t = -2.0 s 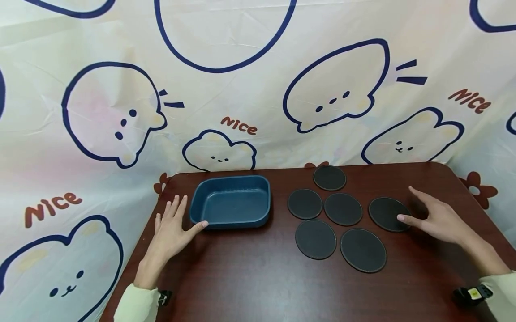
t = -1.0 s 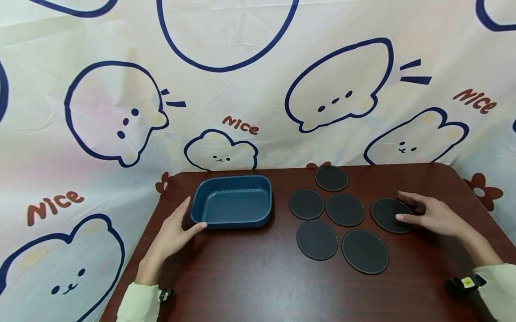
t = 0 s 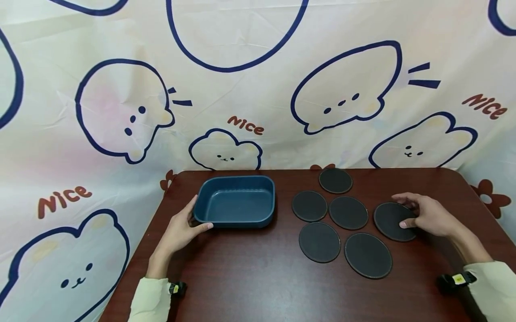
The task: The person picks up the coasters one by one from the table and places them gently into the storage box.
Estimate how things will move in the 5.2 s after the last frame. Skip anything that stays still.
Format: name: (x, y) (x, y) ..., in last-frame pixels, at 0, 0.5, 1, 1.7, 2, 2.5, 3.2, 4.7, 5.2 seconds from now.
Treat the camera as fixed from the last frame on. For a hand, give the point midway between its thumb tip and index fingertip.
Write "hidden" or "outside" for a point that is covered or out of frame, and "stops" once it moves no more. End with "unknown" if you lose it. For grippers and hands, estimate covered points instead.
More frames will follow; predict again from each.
round black coaster: (396, 221) (397, 221) (398, 223) (397, 219) (396, 216) (391, 209) (375, 199) (336, 192) (320, 192)
right hand: (389, 211) (393, 212) (398, 212) (398, 209) (399, 208) (395, 202) (379, 193) (343, 185) (329, 184)

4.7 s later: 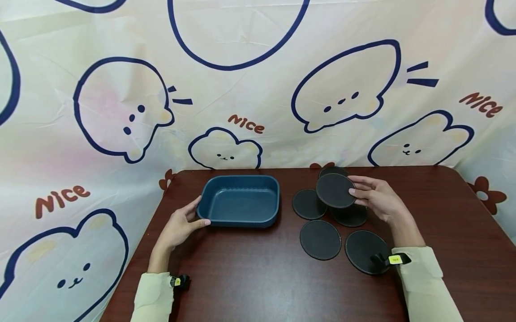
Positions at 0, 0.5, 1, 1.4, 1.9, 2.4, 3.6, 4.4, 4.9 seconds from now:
round black coaster: (336, 191) (320, 190) (307, 190) (295, 190) (284, 193) (274, 195) (258, 195) (252, 199) (253, 200)
right hand: (343, 183) (329, 182) (316, 183) (305, 183) (292, 185) (281, 186) (265, 186) (258, 189) (257, 189)

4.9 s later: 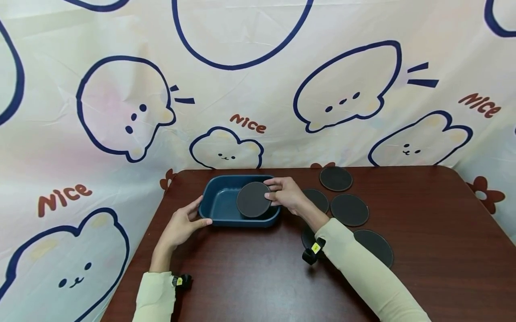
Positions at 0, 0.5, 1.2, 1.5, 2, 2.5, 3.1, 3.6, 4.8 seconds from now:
right hand: (258, 189) (258, 190) (267, 183) (288, 182) (327, 191) (355, 205) (371, 216) (369, 234) (365, 237)

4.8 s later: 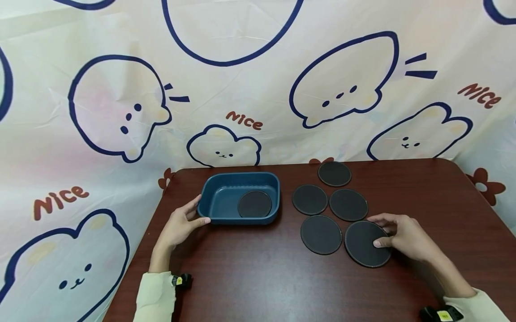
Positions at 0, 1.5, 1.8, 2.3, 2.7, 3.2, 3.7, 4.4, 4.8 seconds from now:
round black coaster: (368, 243) (370, 221) (368, 215) (360, 202) (355, 196) (350, 191) (342, 189) (332, 188) (321, 187)
right hand: (364, 233) (375, 209) (373, 203) (366, 192) (361, 187) (357, 183) (350, 181) (339, 180) (329, 179)

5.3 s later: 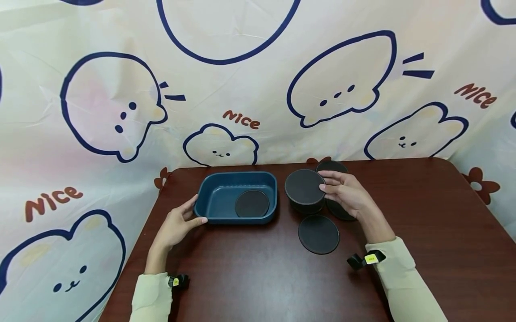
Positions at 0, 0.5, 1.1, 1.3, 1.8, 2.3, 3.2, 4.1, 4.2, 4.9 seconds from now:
round black coaster: (306, 187) (291, 188) (284, 188) (278, 189) (266, 189) (257, 192) (249, 197) (257, 204) stops
right hand: (314, 178) (300, 179) (292, 179) (287, 179) (274, 180) (264, 183) (254, 186) (269, 180) (276, 179) (325, 181)

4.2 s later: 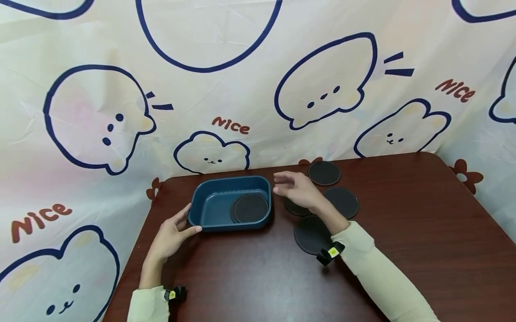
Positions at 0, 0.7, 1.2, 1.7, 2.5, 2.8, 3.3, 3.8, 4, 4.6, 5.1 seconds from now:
round black coaster: (339, 204) (339, 204) (339, 204) (340, 203) (340, 201) (343, 201) (342, 194) (341, 189) (341, 187) (341, 184) (336, 183)
right hand: (268, 182) (316, 181) (336, 184) (333, 194) (336, 191) (342, 190) (346, 186) (347, 181) (348, 179) (348, 177) (343, 176)

